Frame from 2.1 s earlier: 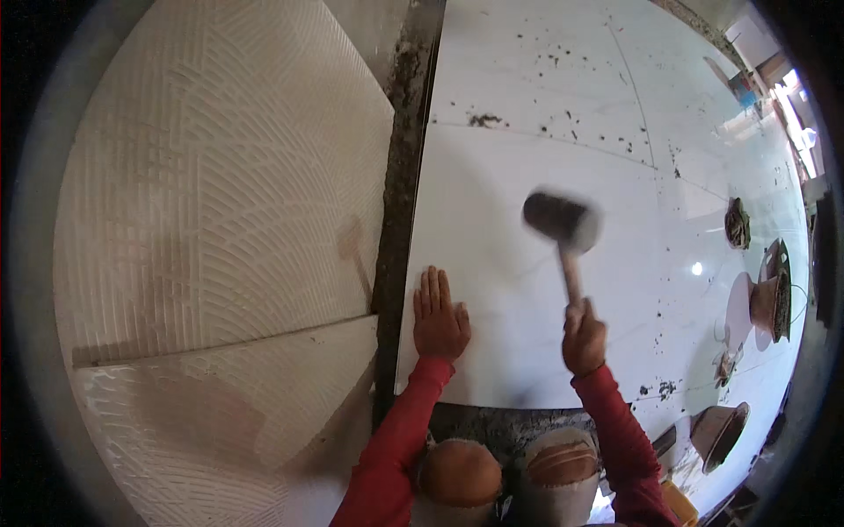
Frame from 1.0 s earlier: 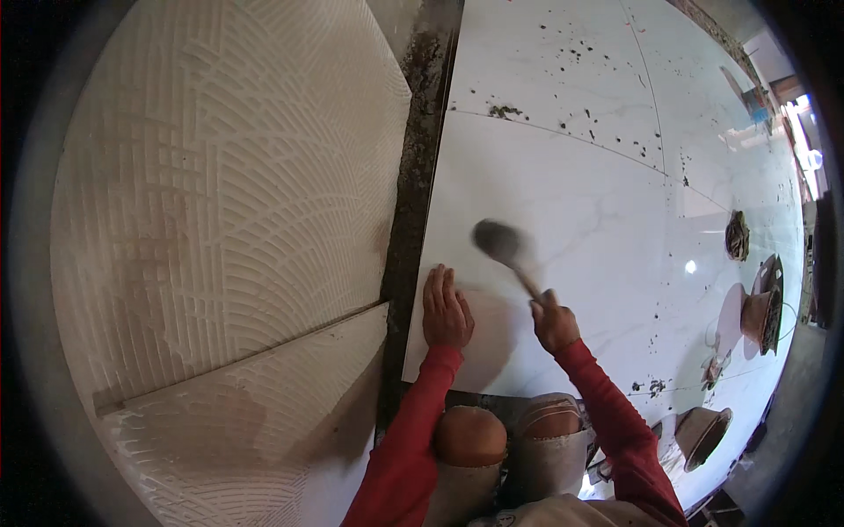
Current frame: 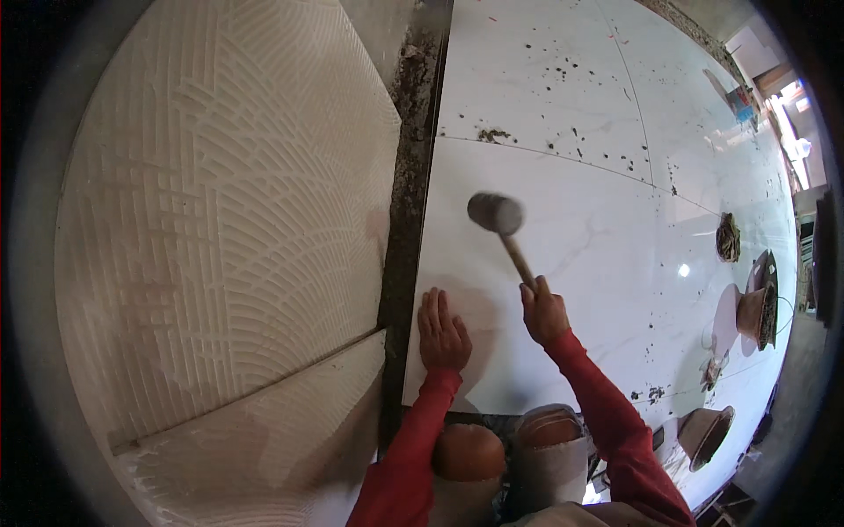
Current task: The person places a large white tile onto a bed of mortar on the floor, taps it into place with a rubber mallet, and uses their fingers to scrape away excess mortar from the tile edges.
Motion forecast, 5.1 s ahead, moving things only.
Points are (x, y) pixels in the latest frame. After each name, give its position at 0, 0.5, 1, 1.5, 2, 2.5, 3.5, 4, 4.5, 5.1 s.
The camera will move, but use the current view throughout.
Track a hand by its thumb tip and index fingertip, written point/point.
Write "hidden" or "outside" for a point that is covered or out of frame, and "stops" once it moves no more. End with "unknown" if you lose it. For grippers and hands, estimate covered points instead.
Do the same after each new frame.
rubber mallet with wooden handle: (498, 219) (564, 249) (639, 210) (623, 270) (646, 319) (686, 280) (679, 337) (656, 410) (611, 384) (643, 389)
left hand: (456, 316)/(443, 291) (459, 318)/(444, 293) (465, 320)/(450, 293) (461, 313)/(448, 289) (556, 407)/(571, 366) (557, 407)/(573, 369) (561, 407)/(578, 370) stops
right hand: (523, 286)/(534, 285) (547, 301)/(553, 297) (609, 300)/(613, 303) (614, 332)/(621, 334) (626, 363)/(631, 362) (627, 373)/(630, 369) (628, 415)/(627, 412) (625, 438)/(627, 435) (591, 435)/(596, 437) (611, 443)/(615, 437)

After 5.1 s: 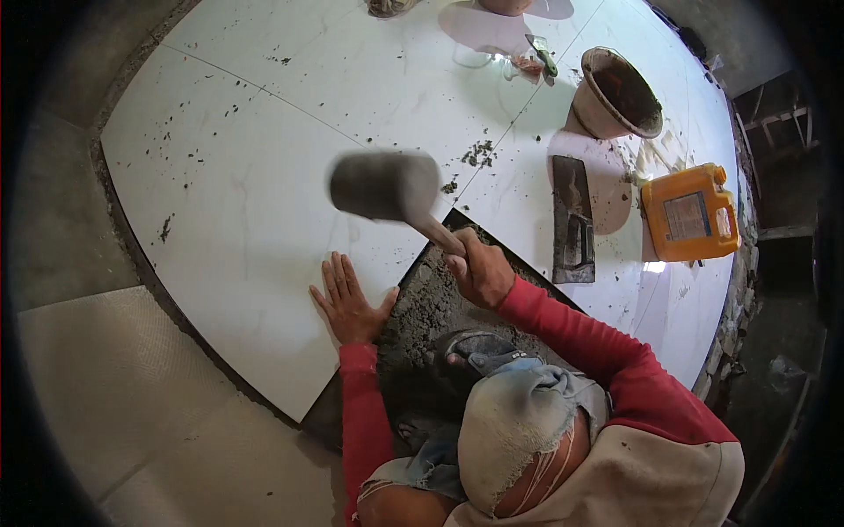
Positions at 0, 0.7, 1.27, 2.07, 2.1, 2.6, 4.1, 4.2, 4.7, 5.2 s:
rubber mallet with wooden handle: (389, 190) (397, 138) (371, 205) (293, 168) (299, 146) (250, 107) (134, 197) (182, 253) (138, 208) (99, 235)
right hand: (448, 262)/(457, 248) (466, 245)/(477, 236) (437, 243)/(453, 235) (393, 231)/(407, 223) (392, 219)/(406, 212) (321, 193)/(336, 181) (205, 253)/(215, 240) (227, 260)/(237, 246) (205, 240)/(216, 226) (170, 263)/(183, 249)

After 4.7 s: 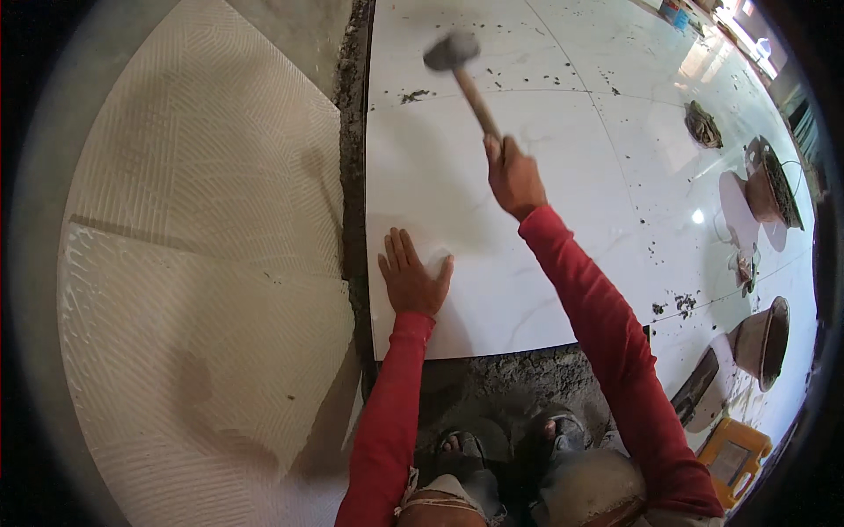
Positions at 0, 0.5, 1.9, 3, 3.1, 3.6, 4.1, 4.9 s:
rubber mallet with wooden handle: (454, 57) (387, 27) (449, 27) (531, 42) (565, 49) (581, 100) (611, 105) (644, 201)
left hand: (448, 260)/(403, 233) (450, 260)/(402, 232) (457, 213)/(409, 178) (512, 220)/(468, 168) (540, 230)/(496, 173) (565, 288)/(546, 231) (573, 339)/(566, 272) (467, 289)/(434, 247)
right hand: (488, 151)/(503, 151) (435, 128)/(449, 131) (480, 109)/(493, 119) (558, 140)/(567, 152) (574, 142)/(583, 152) (600, 190)/(610, 197) (617, 251)/(626, 256) (608, 289)/(615, 286)

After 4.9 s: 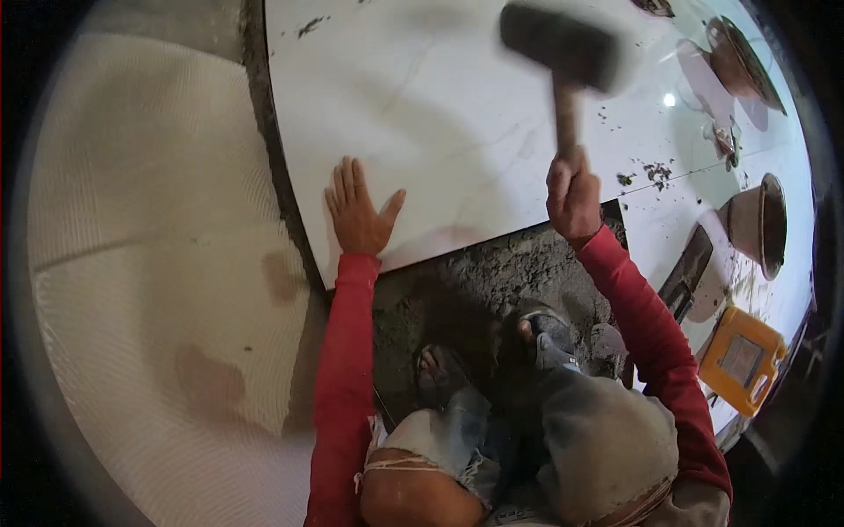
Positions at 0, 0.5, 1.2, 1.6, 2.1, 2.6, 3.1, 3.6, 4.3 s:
rubber mallet with wooden handle: (563, 53) (451, 108) (448, 211) (291, 304) (329, 346) (329, 347) (345, 330) (364, 302) (353, 314)
pointed mortar trowel: (607, 345) (607, 345) (607, 345) (607, 345) (391, 288) (450, 266) (634, 216) (625, 331) (594, 253)
left hand: (399, 193)/(353, 161) (403, 191)/(356, 158) (484, 264)/(488, 273) (329, 323)/(338, 325) (360, 360)/(369, 358) (360, 362)/(365, 360) (370, 346)/(375, 343) (390, 323)/(397, 324) (382, 333)/(388, 334)
right hand: (545, 157)/(555, 154) (519, 198)/(535, 194) (602, 339)/(608, 332) (618, 377)/(629, 366) (466, 318)/(451, 297) (518, 293)/(500, 269) (670, 259)/(670, 240) (630, 384)/(638, 375) (621, 312)/(622, 294)

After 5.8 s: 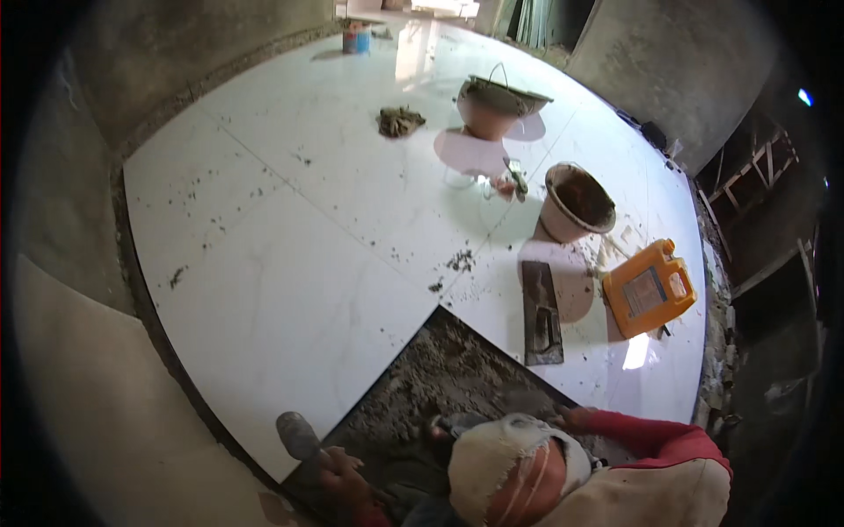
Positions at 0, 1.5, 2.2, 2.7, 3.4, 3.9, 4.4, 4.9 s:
rubber mallet with wooden handle: (299, 437) (290, 325) (277, 398) (250, 418) (258, 380) (339, 341) (338, 317) (375, 308)
left hand: (333, 450)/(342, 453) (282, 368)/(270, 348) (243, 390)/(230, 375) (243, 397)/(228, 389) (254, 399)/(235, 393) (285, 378)/(262, 360) (286, 377)/(263, 361) (274, 385)/(267, 372)
right hand: (551, 425)/(560, 416) (363, 368)/(370, 360) (349, 419)/(348, 402) (346, 429)/(336, 412) (355, 408)/(344, 388) (384, 373)/(388, 358) (403, 369)/(410, 355) (418, 347)/(425, 335)

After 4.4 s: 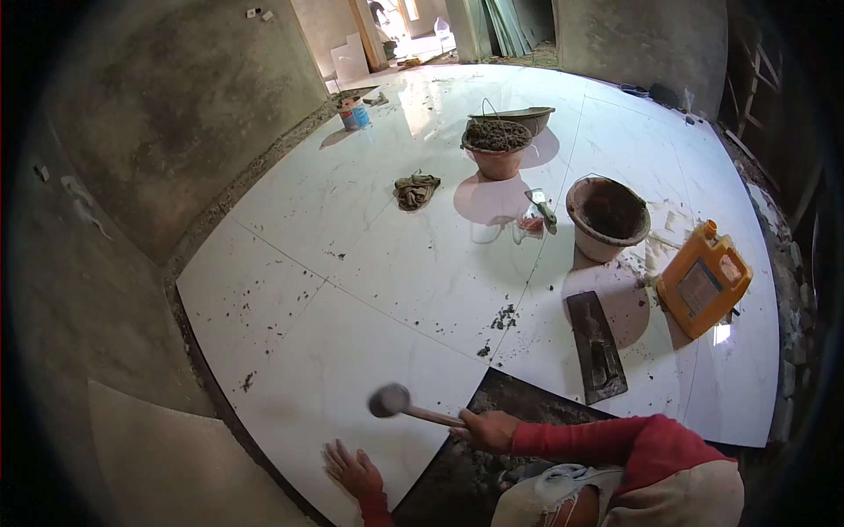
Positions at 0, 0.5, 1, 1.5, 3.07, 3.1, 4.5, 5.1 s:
rubber mallet with wooden handle: (392, 402) (423, 388) (430, 388) (427, 346) (409, 449) (399, 450) (445, 345) (381, 386)
right hand: (460, 437)/(466, 422) (469, 416)/(476, 402) (477, 415)/(487, 405) (482, 399)/(490, 388) (449, 456)/(452, 441) (449, 459)/(452, 443) (454, 424)/(455, 421) (450, 420)/(456, 408)

